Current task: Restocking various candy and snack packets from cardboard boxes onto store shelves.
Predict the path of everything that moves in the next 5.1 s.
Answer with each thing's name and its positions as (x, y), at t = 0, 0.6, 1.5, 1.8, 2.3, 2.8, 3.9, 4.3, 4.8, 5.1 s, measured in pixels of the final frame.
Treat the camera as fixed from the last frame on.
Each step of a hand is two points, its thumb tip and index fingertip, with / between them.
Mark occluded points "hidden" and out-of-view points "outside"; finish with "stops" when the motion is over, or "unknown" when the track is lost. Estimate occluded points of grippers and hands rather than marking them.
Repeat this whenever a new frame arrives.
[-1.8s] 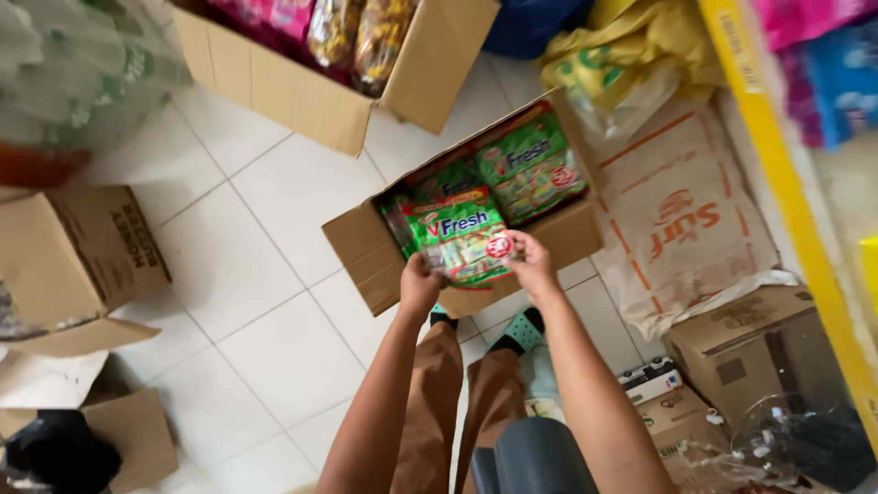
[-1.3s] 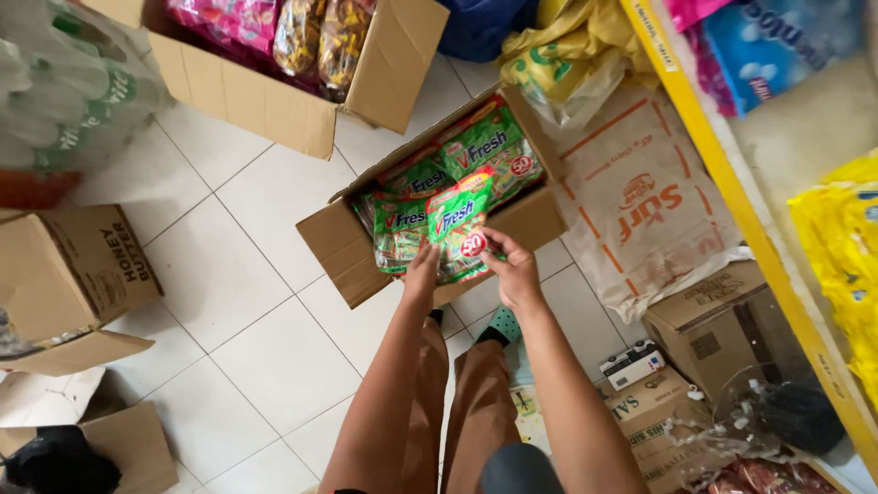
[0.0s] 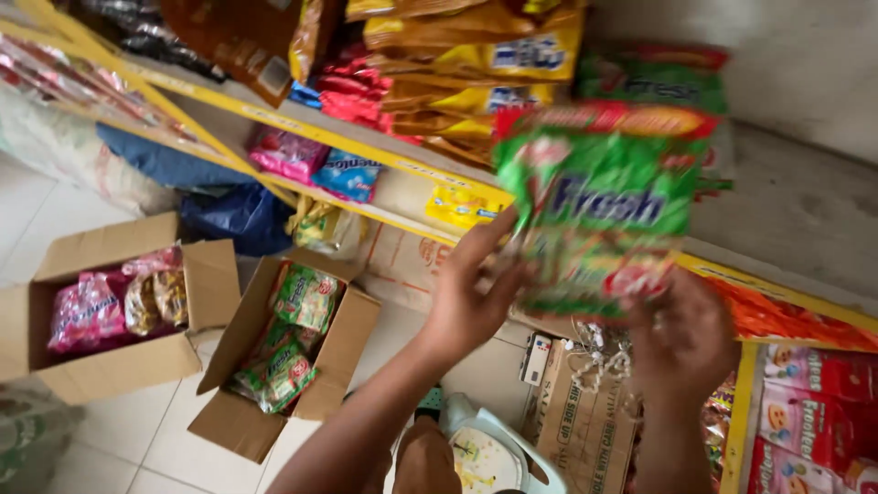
green V Fresh gum bag: (601, 209) (655, 69) hidden hidden hidden hidden hidden (594, 70) hidden hidden
green V Fresh gum bag: (281, 376) (281, 376) (281, 376) (281, 376) (316, 396) (328, 394) (375, 274) (487, 180) (587, 26) (581, 39)
left hand: (527, 268)/(515, 210) (611, 90)/(592, 33) (368, 253)/(368, 243) (288, 386)/(294, 379) (323, 419)/(312, 430) (334, 425)/(323, 428) (379, 329)/(367, 306) (449, 248)/(440, 213) (541, 69)/(513, 13) (537, 100)/(535, 55)
right hand: (632, 294)/(668, 270) (694, 135)/(712, 94) (494, 252)/(496, 225) (372, 332)/(365, 314) (338, 387)/(332, 372) (366, 392)/(361, 381) (455, 295)/(454, 260) (562, 245)/(580, 212) (640, 73)/(669, 46) (637, 89)/(659, 61)

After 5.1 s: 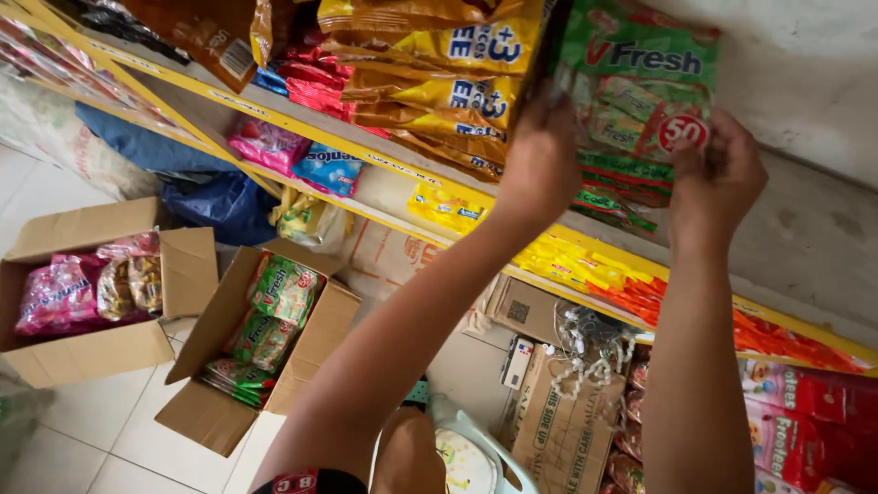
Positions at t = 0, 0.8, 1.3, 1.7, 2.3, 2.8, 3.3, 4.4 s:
green V Fresh gum bag: (263, 339) (263, 339) (263, 339) (306, 379) (317, 377) (277, 394) (329, 324) (619, 89)
left hand: (568, 146)/(573, 96) (321, 380)/(312, 364) (297, 429)/(291, 424) (328, 399)/(322, 403) (332, 388)/(331, 396) (285, 409)/(285, 407) (313, 391)/(274, 339) (533, 169)/(518, 105)
right hand: (682, 143)/(713, 115) (402, 324)/(398, 308) (292, 386)/(287, 372) (335, 384)/(330, 366) (349, 387)/(346, 366) (332, 381)/(333, 375) (383, 355)/(391, 322) (644, 174)/(689, 147)

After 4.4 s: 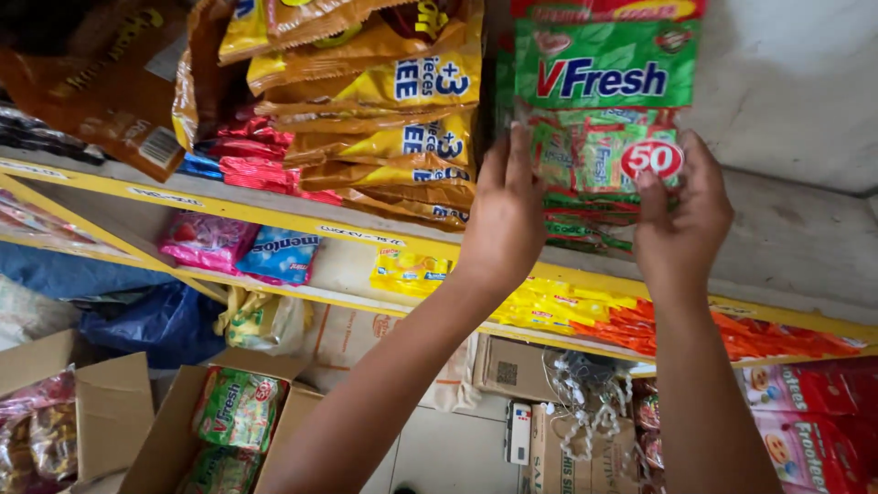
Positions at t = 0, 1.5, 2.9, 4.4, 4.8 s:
green V Fresh gum bag: (239, 408) (239, 408) (304, 391) (620, 105) (589, 83)
left hand: (539, 182)/(516, 122) (342, 481)/(331, 480) (360, 445)/(348, 435) (534, 183)/(532, 132) (568, 166)/(555, 121)
right hand: (646, 175)/(683, 142) (349, 414)/(342, 396) (369, 400)/(369, 386) (649, 175)/(687, 153) (643, 130)/(647, 115)

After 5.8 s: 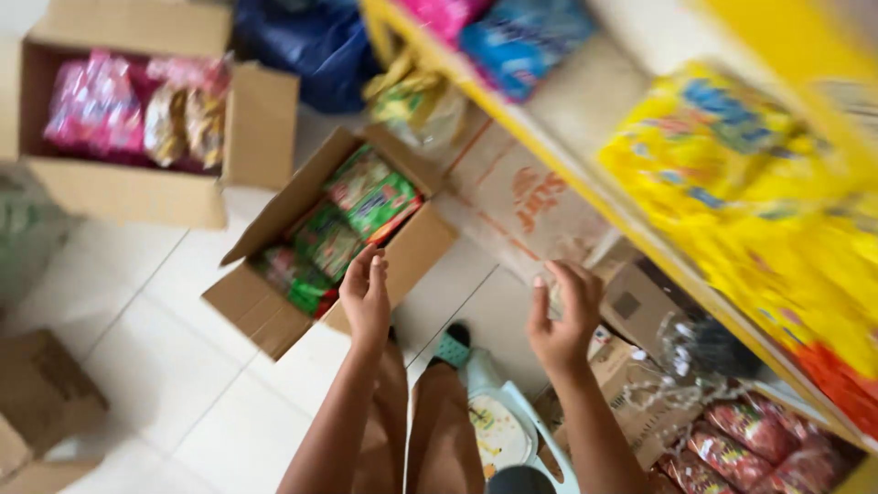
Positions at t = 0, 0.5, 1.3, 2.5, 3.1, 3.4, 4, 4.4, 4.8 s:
green V Fresh gum bag: (372, 193) (372, 193) (398, 204) (582, 273) outside outside outside outside outside
left hand: (379, 259)/(378, 247) (389, 264)/(382, 261) (421, 258)/(410, 245) (489, 316)/(491, 268) outside outside outside outside (361, 221)/(360, 201)
right hand: (540, 279)/(551, 262) (430, 239)/(431, 216) (453, 235)/(451, 235) (598, 336)/(602, 328) outside outside outside outside (584, 258)/(598, 251)

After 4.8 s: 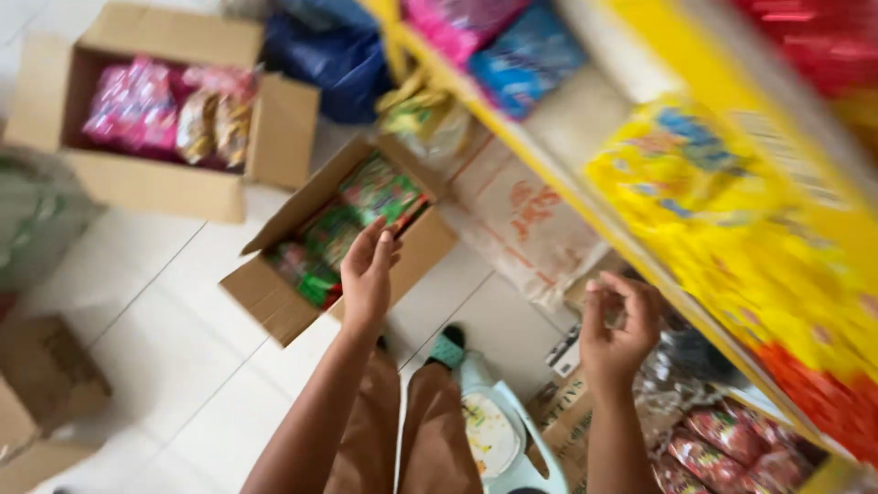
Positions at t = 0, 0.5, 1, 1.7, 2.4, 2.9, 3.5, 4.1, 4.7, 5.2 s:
green V Fresh gum bag: (333, 236) (333, 236) (336, 254) (352, 270) (428, 264) (747, 337) outside outside stops
left hand: (388, 237)/(388, 220) (330, 315)/(328, 311) (361, 293)/(359, 294) (365, 300)/(363, 295) (398, 308)/(395, 288) (574, 338)/(590, 309) outside outside (399, 288)/(390, 278) (392, 261)/(383, 258)
right hand: (595, 284)/(608, 277) (383, 265)/(384, 258) (379, 281)/(379, 265) (390, 282)/(398, 277) (470, 315)/(479, 304) (687, 416)/(713, 418) outside outside (505, 273)/(512, 261) (417, 231)/(418, 217)

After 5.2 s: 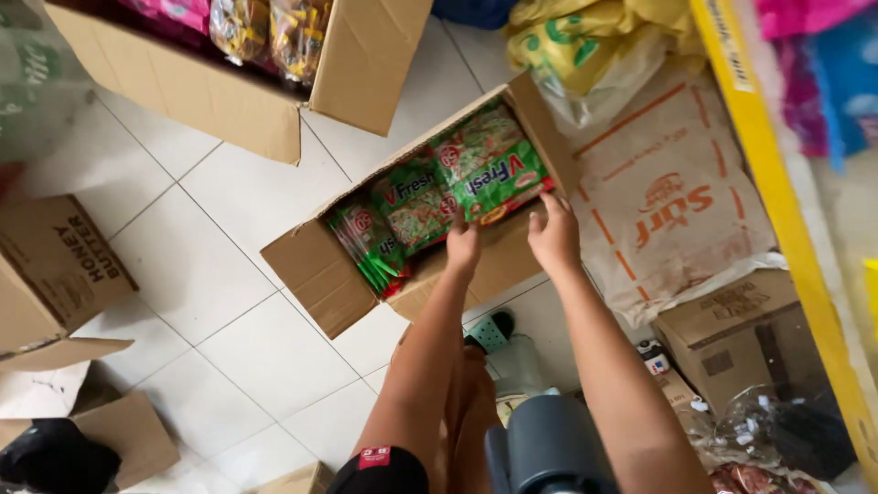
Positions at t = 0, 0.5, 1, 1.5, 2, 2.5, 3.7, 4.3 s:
green V Fresh gum bag: (492, 165) (483, 158) (494, 194) (746, 467) hidden hidden hidden hidden
left hand: (476, 216)/(463, 204) (484, 210)/(464, 202) (469, 235)/(469, 227) (547, 343)/(551, 324) outside unknown
right hand: (534, 213)/(542, 193) (520, 200)/(534, 171) (525, 223)/(531, 218) (670, 394)/(678, 376) outside unknown

